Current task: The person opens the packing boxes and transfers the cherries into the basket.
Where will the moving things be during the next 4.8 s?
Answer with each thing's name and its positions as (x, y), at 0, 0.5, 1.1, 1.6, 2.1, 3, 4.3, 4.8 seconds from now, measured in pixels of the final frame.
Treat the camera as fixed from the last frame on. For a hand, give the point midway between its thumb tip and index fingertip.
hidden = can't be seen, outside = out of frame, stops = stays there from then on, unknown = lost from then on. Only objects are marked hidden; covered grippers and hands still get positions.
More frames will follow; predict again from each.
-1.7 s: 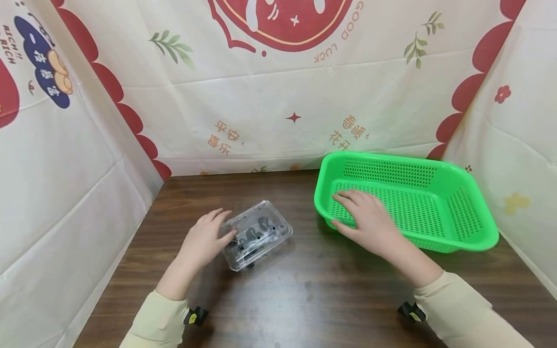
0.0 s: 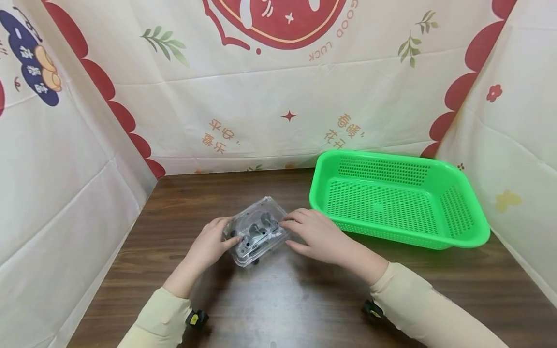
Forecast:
clear plastic clamshell box of cherries: (259, 231) (263, 229) (266, 226) (267, 226) (268, 224) (271, 219) stops
left hand: (246, 228) (251, 226) (252, 225) (252, 226) (248, 224) (248, 227) (265, 235) (268, 239)
right hand: (292, 234) (276, 243) (274, 251) (277, 249) (283, 245) (292, 238) (297, 232) (290, 234)

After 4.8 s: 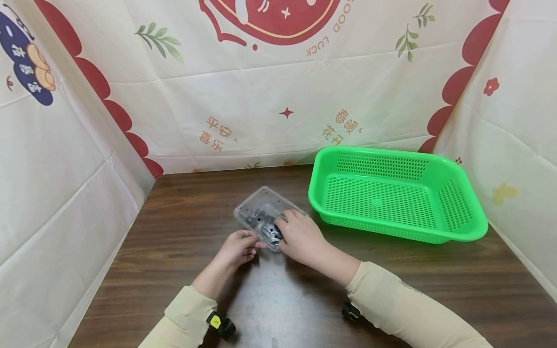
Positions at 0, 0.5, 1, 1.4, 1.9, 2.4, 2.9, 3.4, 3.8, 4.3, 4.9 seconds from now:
left hand: (267, 237) (271, 240) (273, 240) (268, 237) (255, 233) (246, 229) (244, 228) (244, 232) (247, 238) (247, 241) (250, 242)
right hand: (290, 231) (280, 236) (276, 232) (277, 232) (277, 232) (278, 233) (279, 233) (281, 232) (283, 231) (281, 228) (264, 235)

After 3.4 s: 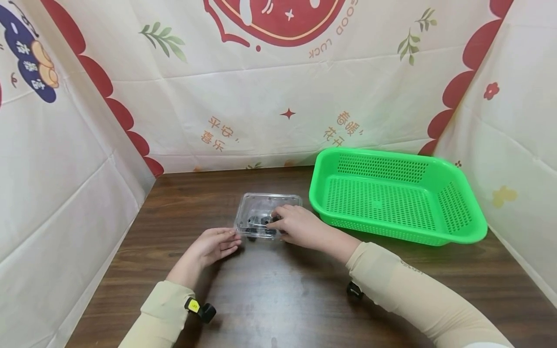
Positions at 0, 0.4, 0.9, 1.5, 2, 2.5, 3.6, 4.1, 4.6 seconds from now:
left hand: (245, 232) (247, 238) (248, 241) (250, 242) (251, 242) (251, 242) (252, 240) (252, 237) (252, 234)
right hand: (282, 233) (284, 231) (282, 229) (265, 235) (257, 240) (259, 239) (256, 240) (257, 232) (258, 231)

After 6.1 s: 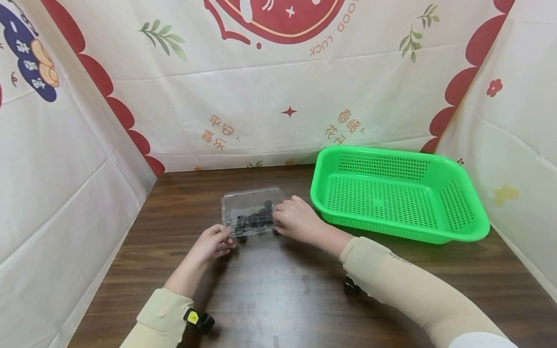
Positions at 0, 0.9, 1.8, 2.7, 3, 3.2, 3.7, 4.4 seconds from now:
left hand: (239, 233) (236, 233) (237, 232) (245, 231) (255, 232) (260, 231) (269, 231) (280, 231)

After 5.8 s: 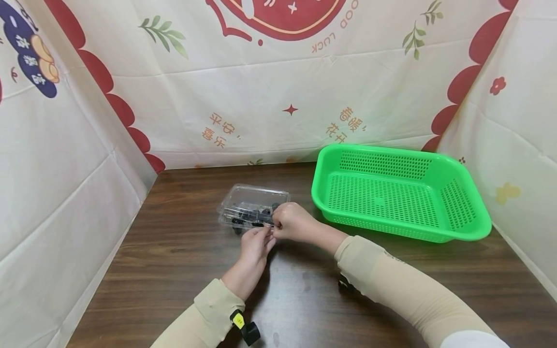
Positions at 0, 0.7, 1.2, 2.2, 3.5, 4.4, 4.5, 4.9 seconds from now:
clear plastic clamshell box of cherries: (253, 210) (252, 208) (251, 204) (252, 205) (259, 206) (263, 201) (264, 201) (268, 201)
left hand: (280, 227) (277, 225) (275, 221) (280, 224) (241, 223) (242, 216) (243, 214) (246, 213)
right hand: (289, 228) (286, 226) (285, 223) (287, 211) (295, 191) (302, 183) (304, 182) (308, 179)

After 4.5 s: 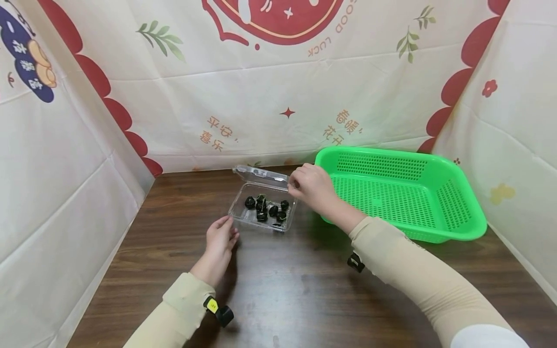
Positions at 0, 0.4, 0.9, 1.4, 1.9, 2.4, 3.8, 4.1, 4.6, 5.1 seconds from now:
clear plastic clamshell box of cherries: (262, 203) (266, 203) (270, 202) (272, 197) (274, 195) (274, 195) (276, 195) (277, 194) (279, 194) (281, 191)
left hand: (241, 217) (245, 216) (249, 217) (255, 216) (258, 215) (259, 214) (264, 217) (264, 216) (269, 213) (272, 206)
right hand: (301, 184) (306, 181) (306, 169) (307, 165) (309, 167) (308, 169) (298, 183) (297, 184) stops

